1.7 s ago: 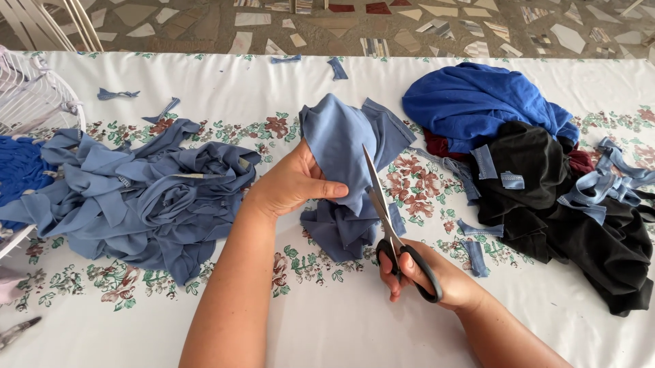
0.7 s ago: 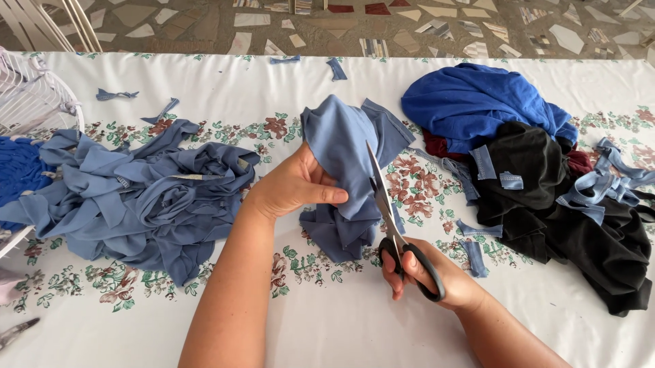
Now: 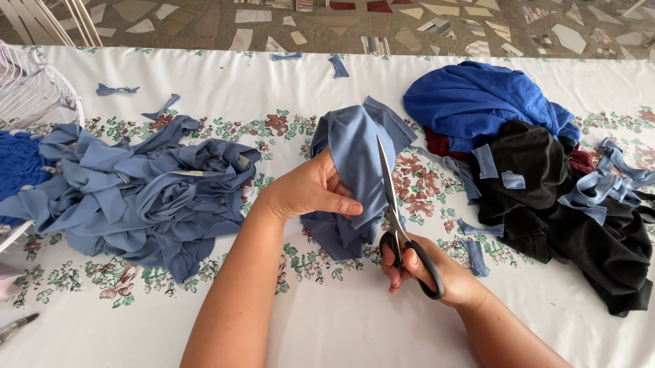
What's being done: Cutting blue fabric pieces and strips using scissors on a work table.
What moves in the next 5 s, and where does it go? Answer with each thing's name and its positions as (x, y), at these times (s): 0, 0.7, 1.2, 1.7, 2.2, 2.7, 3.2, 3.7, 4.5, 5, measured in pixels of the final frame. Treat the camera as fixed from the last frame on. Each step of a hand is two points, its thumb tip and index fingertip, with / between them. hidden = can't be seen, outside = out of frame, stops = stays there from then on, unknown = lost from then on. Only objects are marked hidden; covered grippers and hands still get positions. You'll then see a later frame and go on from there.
black-handled scissors: (395, 223) (397, 223) (404, 218) (401, 220) (375, 269) (448, 180) (486, 196) (508, 181) (462, 183) (500, 186)
light blue fabric piece: (356, 174) (356, 171) (361, 176) (361, 176) (333, 167) (400, 209) (412, 184) (400, 197) (382, 164) (399, 181)
left hand: (352, 213)/(370, 157) (347, 212)/(367, 152) (351, 223)/(377, 163) (353, 226)/(376, 174) (265, 127)/(290, 113) (404, 269)/(424, 273) (429, 207)/(416, 196) (342, 129)/(375, 152) (405, 182)/(400, 181) (374, 149)/(396, 176)
right hand: (407, 251)/(389, 271) (399, 251)/(403, 272) (415, 244)/(400, 263) (406, 247)/(401, 267) (384, 315)/(395, 307) (438, 207)/(437, 229) (446, 210)/(445, 210) (457, 211)/(459, 189) (425, 215)/(430, 207) (442, 210)/(457, 199)

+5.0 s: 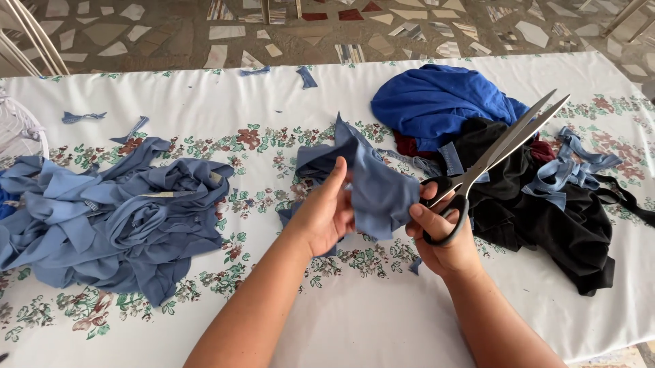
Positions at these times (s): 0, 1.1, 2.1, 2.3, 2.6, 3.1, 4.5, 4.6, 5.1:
black-handled scissors: (467, 182) (456, 188) (366, 241) (363, 241) (367, 239) (365, 240) (374, 228) (374, 227) (366, 238)
light blue fabric piece: (370, 184) (361, 186) (308, 172) (307, 172) (310, 172) (309, 172) (335, 180) (335, 180) (320, 171)
left hand: (341, 155)/(367, 179) (320, 160)/(359, 170) (284, 167)/(284, 148) (295, 182)/(299, 140) (300, 182)/(297, 142) (305, 198)/(309, 145) (338, 218)/(348, 175) (339, 216)/(346, 177) (265, 135)/(288, 130)
right hand: (414, 209)/(428, 198) (404, 226)/(419, 206) (381, 267)/(373, 277) (384, 269)/(372, 279) (391, 266)/(373, 275) (390, 273)/(369, 279) (388, 264)/(374, 274) (386, 264)/(377, 274) (370, 270)/(373, 281)

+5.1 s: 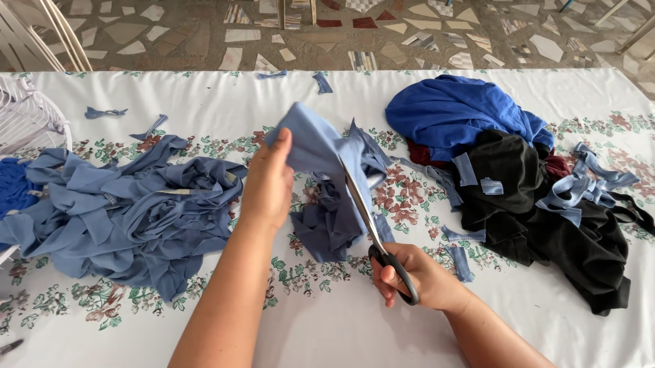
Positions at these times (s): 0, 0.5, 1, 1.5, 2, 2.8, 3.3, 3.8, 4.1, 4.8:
black-handled scissors: (376, 239) (377, 237) (387, 229) (377, 234) (363, 254) (375, 240) (376, 239) (383, 235) (383, 237) (374, 237)
light blue fabric piece: (333, 172) (328, 162) (345, 175) (332, 167) (302, 171) (331, 160) (330, 160) (340, 174) (344, 178) (334, 173)
left hand: (282, 135)/(304, 132) (335, 177)/(318, 119) (356, 202)/(351, 139) (278, 132)/(298, 118) (251, 156)/(278, 100) (296, 143)/(332, 120) (287, 138)/(330, 122) (309, 153)/(348, 142) (319, 166)/(356, 160) (296, 132)/(323, 131)
right hand: (379, 270)/(381, 283) (383, 266)/(387, 284) (402, 260)/(386, 274) (384, 267)/(385, 282) (367, 292)/(376, 294) (388, 277)/(372, 286) (390, 279)/(377, 283) (398, 272)/(379, 279) (399, 274)/(385, 283) (383, 274)/(378, 281)

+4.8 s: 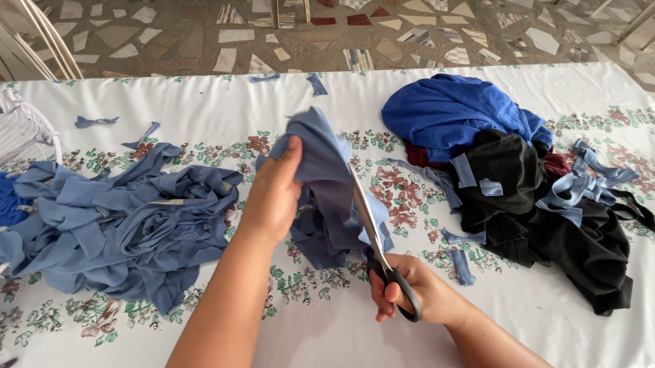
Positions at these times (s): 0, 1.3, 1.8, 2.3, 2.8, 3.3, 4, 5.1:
black-handled scissors: (376, 248) (388, 242) (386, 239) (388, 240) (395, 234) (387, 237) (389, 234) (398, 224)
light blue fabric piece: (333, 184) (350, 181) (348, 187) (340, 177) (352, 182) (345, 189) (349, 177) (355, 182)
left hand: (292, 143)/(319, 140) (333, 205)/(352, 160) (324, 156)/(351, 158) (338, 201)/(347, 158) (357, 219)/(367, 183) (346, 178)/(350, 171) (336, 182)/(358, 171) (361, 216)/(377, 189)
right hand: (385, 289)/(381, 294) (404, 281)/(383, 288) (390, 273)/(389, 284) (405, 274)/(382, 288) (413, 277)/(378, 275) (395, 275)/(384, 282) (406, 276)/(377, 280) (411, 259)/(385, 265)

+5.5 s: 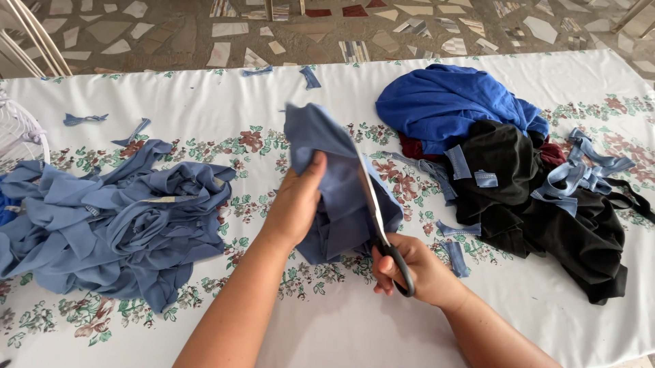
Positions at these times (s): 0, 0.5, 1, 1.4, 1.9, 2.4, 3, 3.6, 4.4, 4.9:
black-handled scissors: (379, 229) (368, 238) (371, 234) (369, 234) (368, 236) (377, 233) (372, 235) (379, 232) stops
light blue fabric piece: (341, 182) (339, 198) (342, 197) (319, 185) (314, 176) (334, 194) (326, 189) (330, 181) (335, 187) (336, 182)
left hand: (317, 159)/(338, 149) (304, 175)/(291, 158) (307, 162)/(323, 159) (272, 146)/(295, 147) (247, 139)/(277, 136) (314, 161)/(332, 170) (287, 139)/(303, 134) (292, 159)/(330, 156) (305, 181)/(329, 186) (307, 158)/(337, 150)
right hand: (378, 262)/(383, 273) (366, 269)/(375, 279) (369, 258)/(376, 271) (365, 260)/(374, 273) (367, 268)/(377, 278) (391, 264)/(374, 278) (383, 259)/(371, 280) (393, 265)/(373, 275) (398, 273)/(376, 281) (381, 269)/(379, 278)

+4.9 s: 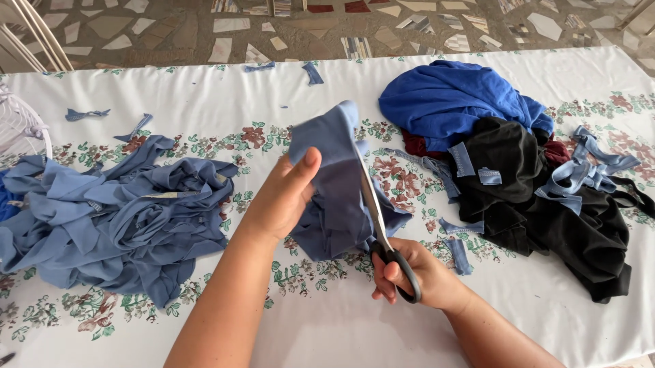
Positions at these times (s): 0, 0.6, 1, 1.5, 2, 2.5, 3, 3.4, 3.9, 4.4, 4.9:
black-handled scissors: (381, 233) (388, 227) (389, 228) (393, 228) (398, 218) (384, 224) (406, 206) (409, 206) (443, 197) (365, 222) (412, 205)
light blue fabric piece: (340, 179) (345, 169) (345, 174) (355, 175) (362, 191) (356, 190) (375, 192) (379, 192) (362, 215) (297, 199) (331, 226)
left hand: (310, 155)/(340, 147) (354, 192)/(352, 172) (355, 207)/(355, 176) (362, 187)/(370, 176) (357, 179)/(360, 204) (355, 163)/(359, 187) (368, 176)/(367, 201) (376, 180)/(386, 204) (358, 191)/(382, 234) (223, 175)/(227, 183) (309, 247)/(316, 242)
right hand: (384, 267)/(382, 277) (403, 260)/(381, 274) (405, 266)/(384, 272) (402, 260)/(389, 268) (417, 252)/(384, 259) (407, 254)/(371, 272) (429, 244)/(383, 248) (423, 242)/(388, 246) (426, 214)/(412, 216) (368, 249)/(378, 240) (376, 239)/(384, 229)

